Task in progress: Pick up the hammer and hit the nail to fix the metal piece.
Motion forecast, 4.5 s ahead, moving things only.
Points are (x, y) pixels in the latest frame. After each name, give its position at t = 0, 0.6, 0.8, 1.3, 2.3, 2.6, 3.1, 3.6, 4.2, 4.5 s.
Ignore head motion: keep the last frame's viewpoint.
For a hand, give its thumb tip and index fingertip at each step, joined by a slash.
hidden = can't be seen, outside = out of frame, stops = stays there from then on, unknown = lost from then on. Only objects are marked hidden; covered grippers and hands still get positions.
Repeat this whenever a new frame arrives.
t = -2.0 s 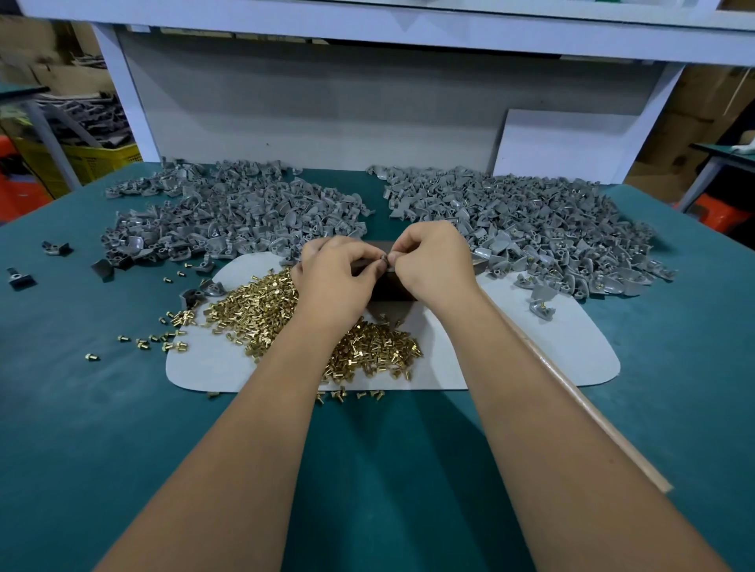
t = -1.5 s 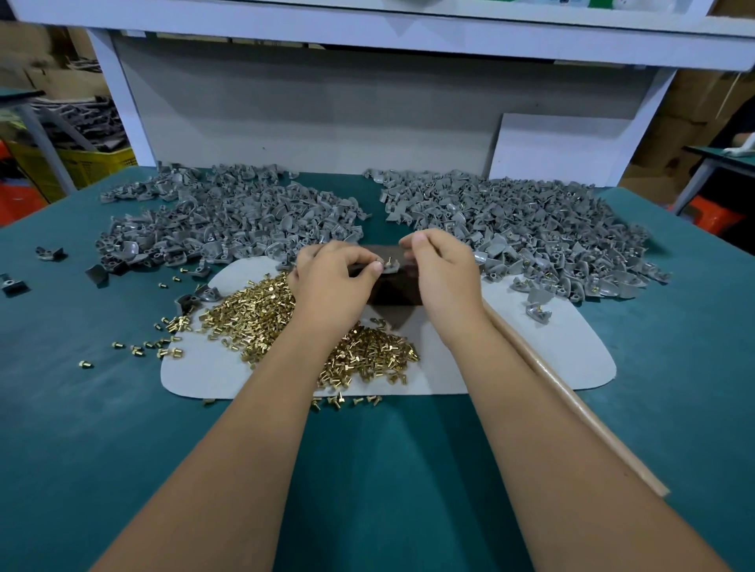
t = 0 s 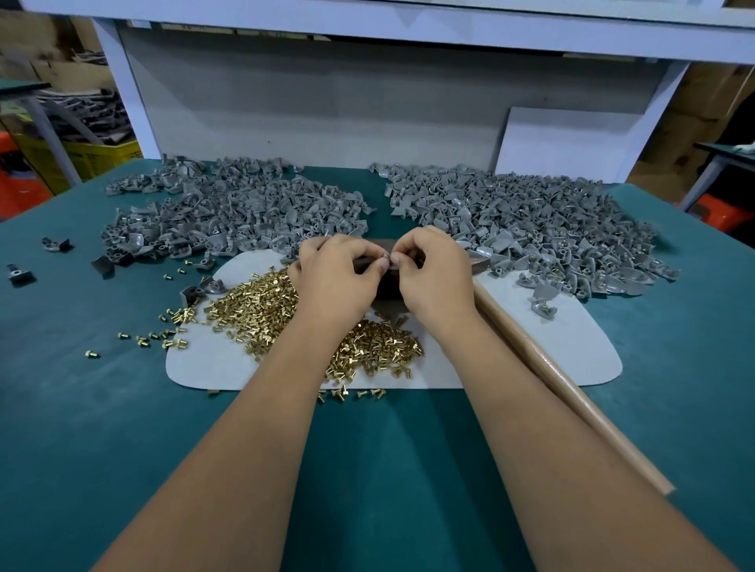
wooden-handled hammer: (547, 368) (547, 368) (474, 285) (562, 300) (516, 293) (526, 257) (509, 300) (507, 307) (509, 291) (510, 293)
right hand: (397, 253)/(393, 258) (473, 224)/(466, 247) (473, 294)/(493, 293) (505, 246)/(515, 239) (451, 246)/(446, 214) (464, 213)/(447, 136) (454, 261)/(421, 187) (445, 268)/(412, 191) (454, 265)/(430, 184) (457, 260)/(429, 183)

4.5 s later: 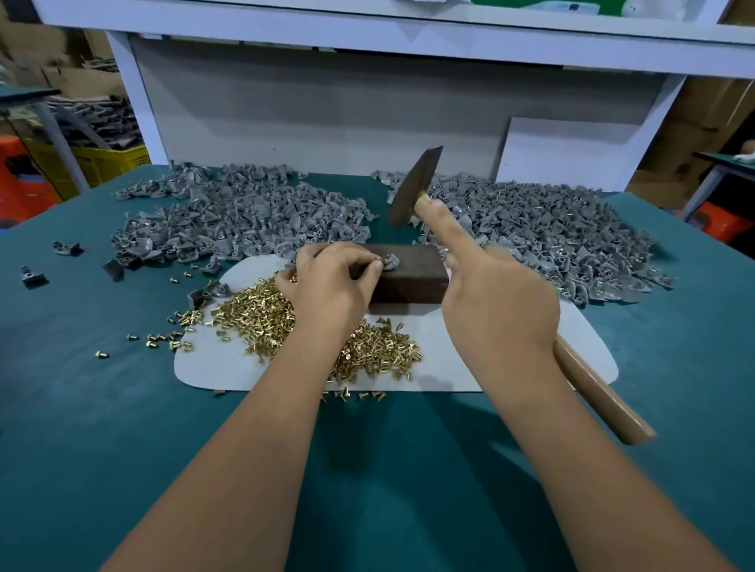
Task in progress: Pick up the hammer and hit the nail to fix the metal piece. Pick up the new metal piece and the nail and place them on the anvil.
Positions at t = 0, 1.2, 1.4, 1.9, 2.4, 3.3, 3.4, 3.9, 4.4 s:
wooden-handled hammer: (507, 301) (530, 339) (534, 347) (546, 368) stops
small grey metal piece: (389, 263) (396, 259) (392, 269) (383, 263) (384, 263) (388, 266) (389, 266) (375, 253) (359, 246)
left hand: (378, 258)/(379, 262) (385, 255)/(390, 258) (382, 262)/(388, 262) (377, 259)/(384, 260) (378, 258)/(385, 262) (382, 260)/(384, 258) (383, 260)/(385, 258) (364, 247)/(368, 248) (348, 239)/(353, 240)
right hand: (457, 267)/(430, 194) (483, 277)/(509, 290) (429, 233)/(440, 275) (395, 243)/(404, 265) (398, 249)/(404, 261) (396, 265)/(392, 261) (397, 266)/(390, 262) (420, 270)/(405, 270) (345, 337)/(340, 336)

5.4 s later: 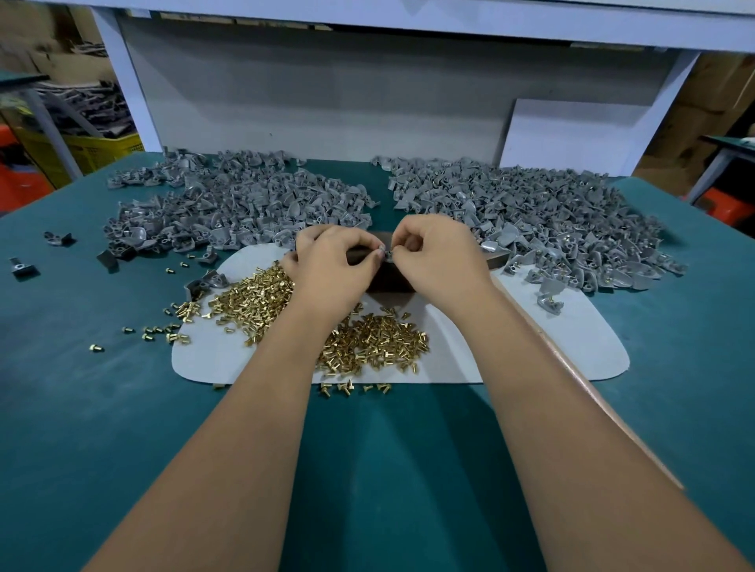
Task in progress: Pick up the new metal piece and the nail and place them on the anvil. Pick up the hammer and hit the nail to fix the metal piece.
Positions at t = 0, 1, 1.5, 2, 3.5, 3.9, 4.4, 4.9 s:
wooden-handled hammer: (562, 359) (562, 359) (562, 359) (562, 359) (562, 359) (562, 359) (546, 332) (558, 261)
right hand: (397, 248)/(390, 251) (412, 227)/(394, 237) (389, 245)/(386, 249) (387, 243)/(386, 247) (389, 242)/(387, 248) (391, 244)/(384, 246) (488, 295)/(506, 308) (482, 217)/(483, 214)

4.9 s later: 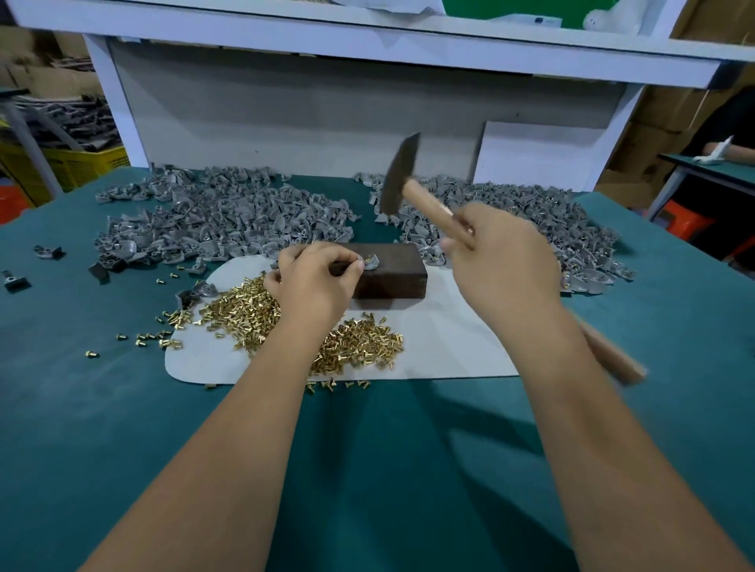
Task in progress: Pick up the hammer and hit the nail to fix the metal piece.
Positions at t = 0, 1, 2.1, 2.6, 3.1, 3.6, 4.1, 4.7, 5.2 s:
wooden-handled hammer: (501, 265) (488, 293) (480, 305) (477, 312) (494, 298) (524, 334) (518, 348) stops
right hand: (449, 229)/(450, 227) (428, 253)/(405, 206) (428, 272)/(413, 210) (426, 274)/(410, 210) (459, 253)/(457, 208) (484, 289)/(482, 275) (408, 239)/(416, 274) (373, 243)/(385, 261) (377, 242)/(386, 258)

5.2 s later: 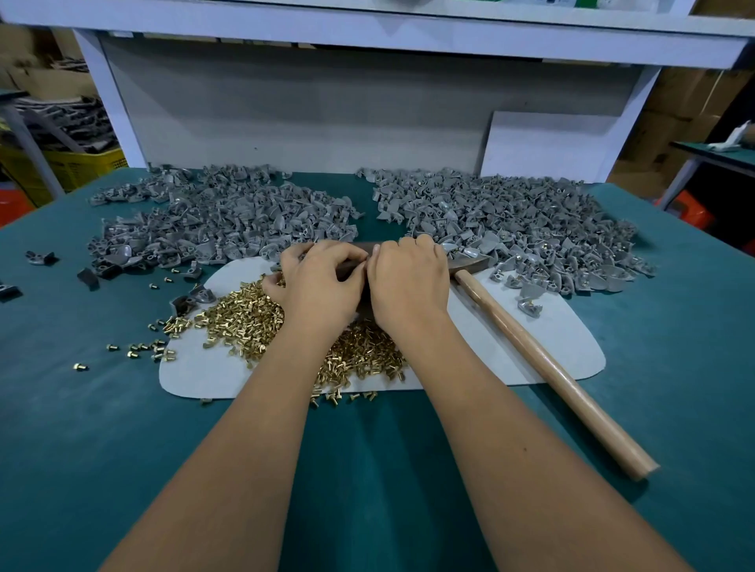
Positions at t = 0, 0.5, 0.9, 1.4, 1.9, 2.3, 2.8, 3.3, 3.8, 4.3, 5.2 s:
wooden-handled hammer: (533, 353) (533, 353) (533, 353) (533, 353) (533, 353) (533, 346) (542, 301) (507, 298) (501, 300) (496, 306) (528, 341)
small grey metal piece: hidden hidden (378, 265) (375, 263) (381, 267) (378, 266) (378, 265) (370, 263) (371, 262) (370, 262) (369, 252)
small brass nail: hidden hidden (379, 260) (381, 261) (382, 262) (378, 261) (378, 260) (370, 258) (371, 257) (370, 257) (369, 248)
right hand: (382, 242)/(392, 258) (382, 241)/(390, 255) (407, 235)/(396, 255) (377, 252)/(374, 259) (429, 248)/(420, 239) (489, 296)/(497, 288) (484, 245)/(490, 237) (443, 258)/(410, 198) (438, 277)/(400, 215) (445, 263)/(416, 200) (484, 290)/(477, 288)

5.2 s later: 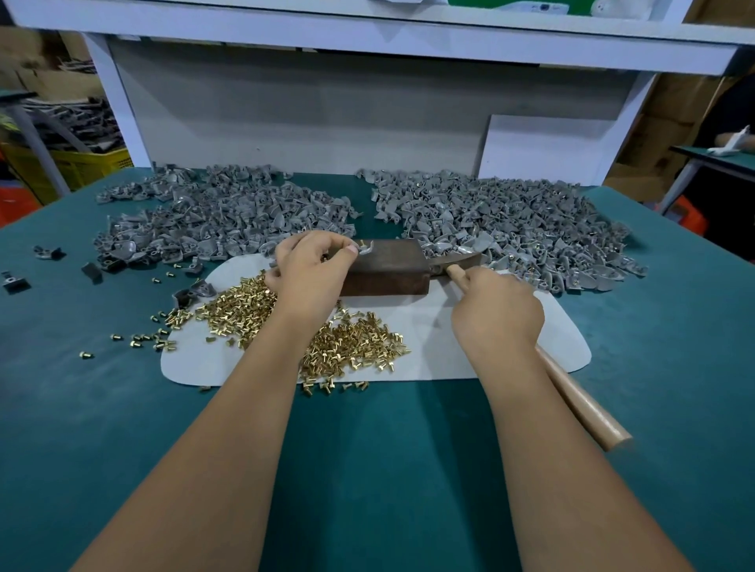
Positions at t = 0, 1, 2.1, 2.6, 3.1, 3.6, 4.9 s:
wooden-handled hammer: (516, 336) (519, 349) hidden (523, 304) (496, 293) (484, 286) (526, 342)
left hand: (352, 244)/(359, 253) (365, 255)/(368, 258) (358, 249)/(361, 256) (361, 255)/(361, 259) (365, 254)/(364, 264) (365, 252)/(362, 263) (358, 250)/(363, 262)
right hand: (475, 287)/(469, 285) (382, 238)/(396, 258) (449, 252)/(458, 266) (478, 260)/(488, 250) (433, 257)/(413, 205) (428, 249)/(414, 192) (475, 292)/(479, 291)

